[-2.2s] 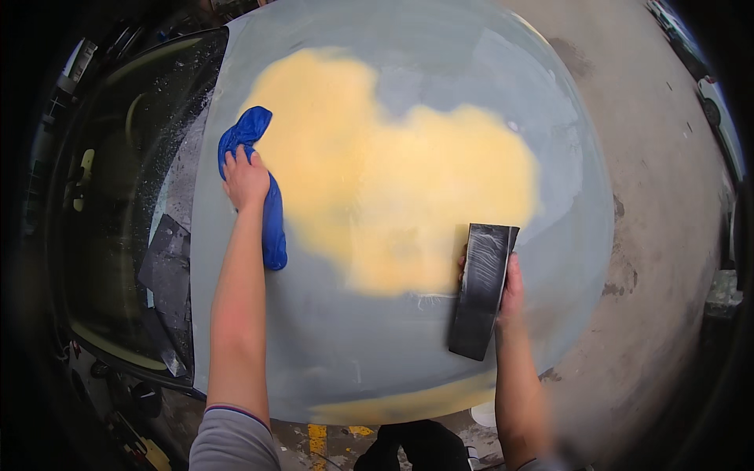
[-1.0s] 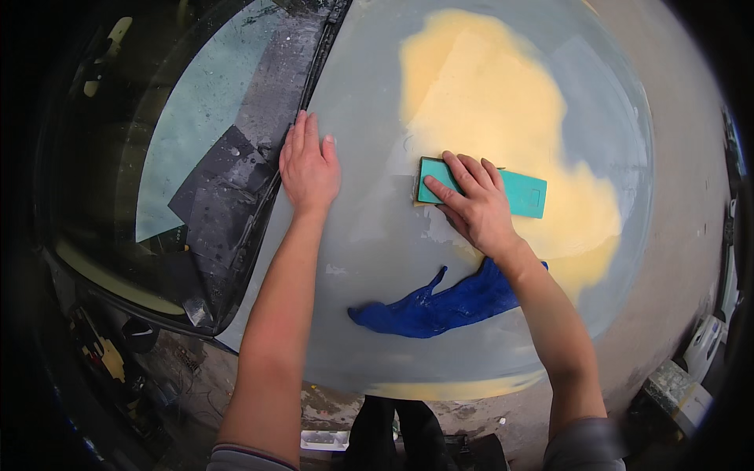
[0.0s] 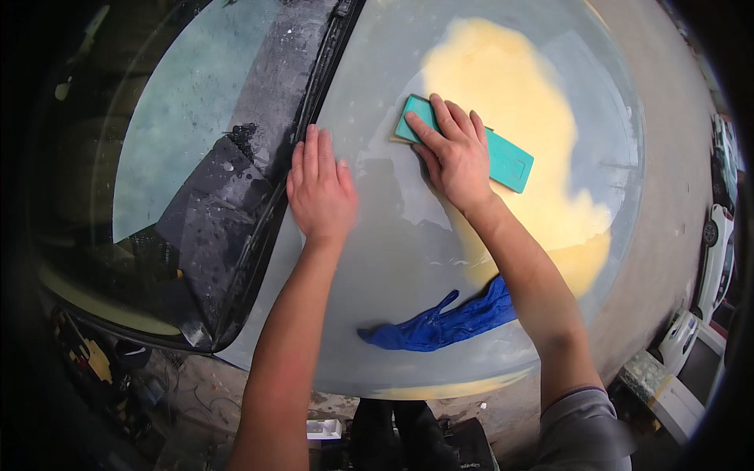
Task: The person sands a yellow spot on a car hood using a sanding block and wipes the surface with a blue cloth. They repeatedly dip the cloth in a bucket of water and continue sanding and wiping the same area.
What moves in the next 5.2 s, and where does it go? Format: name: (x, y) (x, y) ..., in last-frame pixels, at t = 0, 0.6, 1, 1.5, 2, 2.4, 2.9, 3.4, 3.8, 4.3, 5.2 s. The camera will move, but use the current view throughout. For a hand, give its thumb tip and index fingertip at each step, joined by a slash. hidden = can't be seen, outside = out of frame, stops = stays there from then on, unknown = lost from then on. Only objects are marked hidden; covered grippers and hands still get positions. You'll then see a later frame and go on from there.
teal and black sanding block: (465, 144) (460, 137) (450, 111) (436, 160) (465, 194) (460, 97) (450, 125) (447, 126) (453, 107) (470, 89) (516, 88)
right hand: (420, 144)/(409, 114) (416, 138)/(409, 111) (405, 107)/(395, 82) (394, 165)/(381, 141) (430, 197)/(418, 173) (417, 87)/(412, 61) (409, 118)/(405, 91) (405, 100)/(403, 72) (414, 89)/(416, 64) (438, 81)/(431, 50) (486, 65)/(492, 43)

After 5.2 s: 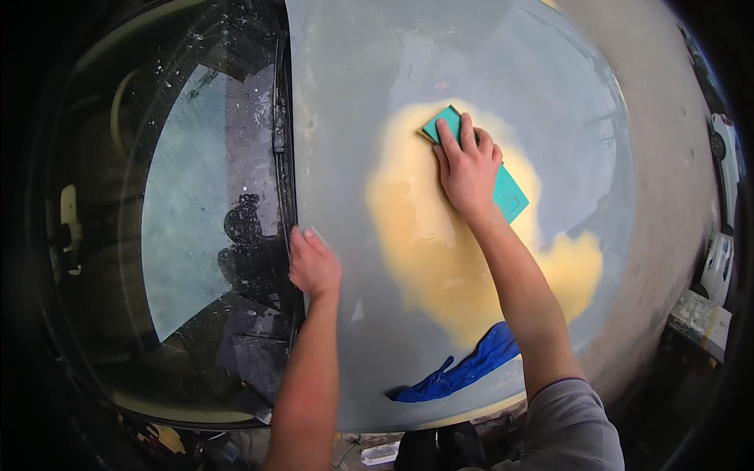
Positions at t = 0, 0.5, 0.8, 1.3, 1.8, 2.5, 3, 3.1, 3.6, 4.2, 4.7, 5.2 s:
teal and black sanding block: (476, 165) (503, 114) (485, 176) (527, 139) (540, 130) (532, 145) (533, 118) (505, 188) (515, 204) (543, 134) (556, 150) (556, 186)
left hand: (308, 230)/(296, 228) (316, 225)/(303, 221) (304, 233)/(291, 229) (312, 224)/(298, 220) (315, 218)/(301, 215) (306, 226)/(294, 223) (316, 218)/(303, 214) (302, 234)/(289, 231) (301, 235)/(288, 232) (313, 219)/(300, 215) (309, 219)/(296, 217) (300, 220)/(286, 218)
right hand: (441, 146)/(440, 122) (470, 84)/(474, 67) (451, 164)/(448, 139) (499, 112)/(503, 94) (516, 103)/(519, 84) (502, 126)/(503, 103) (504, 94)/(505, 74) (476, 166)/(475, 142) (485, 188)/(483, 165) (515, 111)/(517, 92) (526, 137)/(529, 116) (530, 168)/(535, 147)

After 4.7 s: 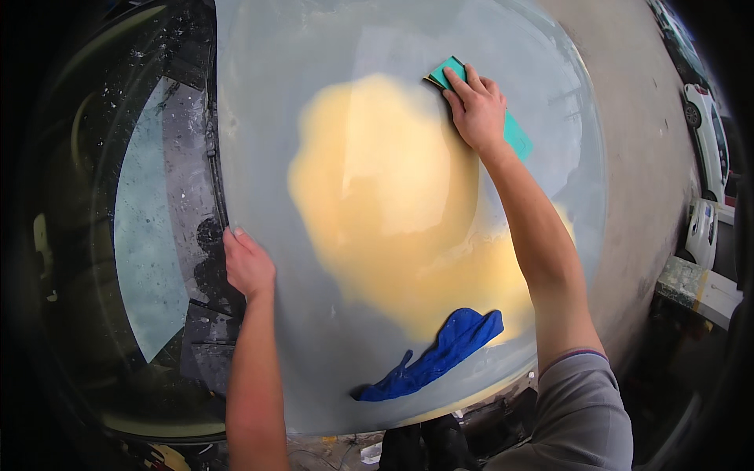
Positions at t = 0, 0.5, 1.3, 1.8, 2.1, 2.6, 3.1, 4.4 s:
teal and black sanding block: (482, 110) (488, 149) (506, 152) (497, 145) (464, 216) (470, 205) (489, 187) (469, 131)
left hand: (236, 232)/(228, 232) (230, 234)/(220, 234) (228, 227)/(219, 228) (231, 226)/(221, 228) (221, 240)/(213, 243) (222, 238)/(214, 240) (227, 231)/(219, 233) (232, 236)/(225, 239)
right hand: (445, 103)/(443, 80) (455, 135)/(456, 110) (477, 128)/(480, 106) (461, 124)/(468, 102) (432, 199)/(436, 175) (441, 182)/(457, 159) (481, 146)/(504, 135) (451, 92)/(466, 78)

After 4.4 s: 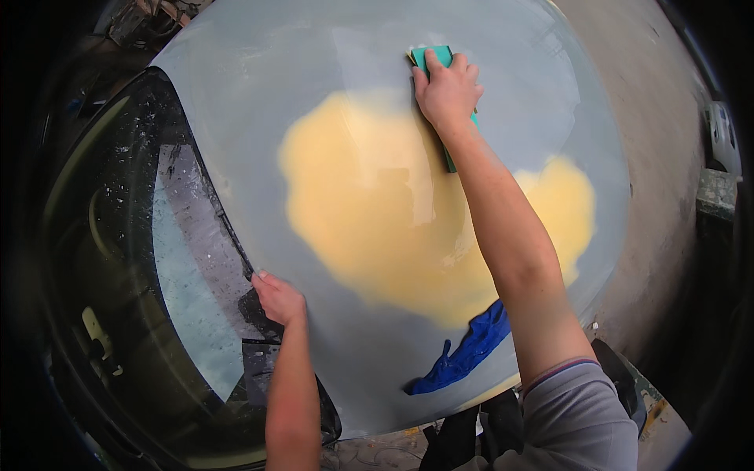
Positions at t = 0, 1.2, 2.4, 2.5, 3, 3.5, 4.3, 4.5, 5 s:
teal and black sanding block: (449, 108) (458, 193) (445, 153) (453, 112) (422, 130) (429, 224) (469, 164) (463, 230) (558, 206)
right hand: (417, 75)/(427, 57) (428, 163)/(438, 138) (408, 133)/(410, 109) (413, 93)/(416, 70) (382, 114)/(380, 92) (396, 213)/(395, 186) (437, 139)/(443, 113) (434, 234)/(428, 205) (485, 161)/(498, 127)

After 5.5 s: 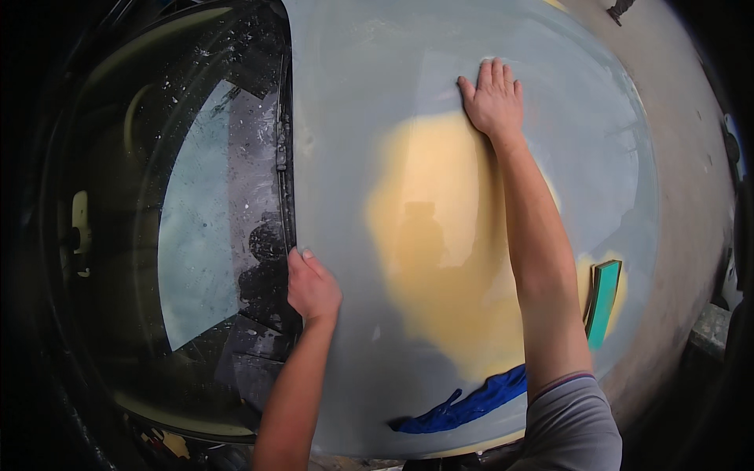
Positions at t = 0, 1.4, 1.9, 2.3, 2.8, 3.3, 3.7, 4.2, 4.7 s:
left hand: (305, 251)/(297, 250) (300, 245)/(292, 239) (293, 241)/(285, 237) (292, 231)/(281, 218) (303, 312)/(289, 295) (312, 313)/(296, 302) (310, 314)/(295, 302) stops
right hand: (460, 78)/(489, 60) (351, 201)/(378, 155) (509, 189)/(538, 160) (483, 199)/(516, 169) (315, 313)/(314, 271) (376, 289)/(375, 241) (379, 303)/(350, 265) (478, 315)/(470, 272) (351, 279)/(368, 229)

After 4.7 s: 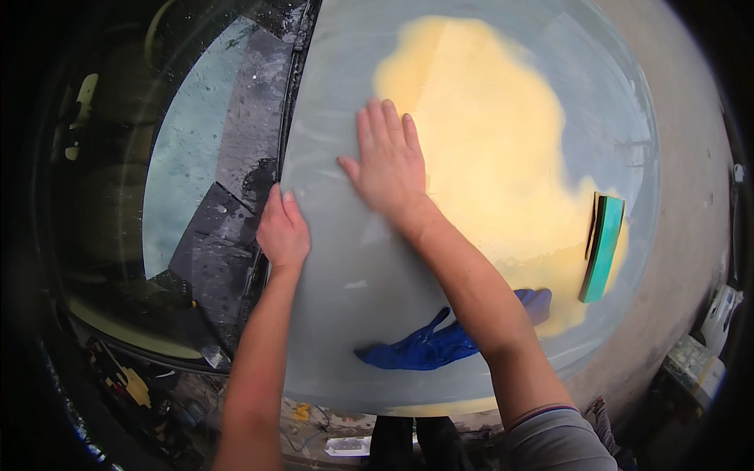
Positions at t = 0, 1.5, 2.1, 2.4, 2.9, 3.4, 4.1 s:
teal and black sanding block: (604, 248) (598, 232) (581, 323) (559, 353) (511, 344) (494, 357) (496, 366)
black and tan sandpaper sheet: (591, 225) (585, 215) (580, 271) (541, 315) (495, 328) (492, 326) (498, 334)
left hand: (286, 194)/(274, 184) (431, 274)/(432, 251) (558, 263)/(544, 252) (544, 311)/(548, 293) (489, 325)/(508, 306) (495, 357)/(504, 322) (490, 359)/(490, 322)
right hand: (338, 158)/(366, 107) (576, 255)/(603, 234) (566, 347)/(579, 309) (562, 380)/(544, 349) (528, 357)/(520, 333) (512, 362)/(519, 332) (519, 331)/(507, 329)

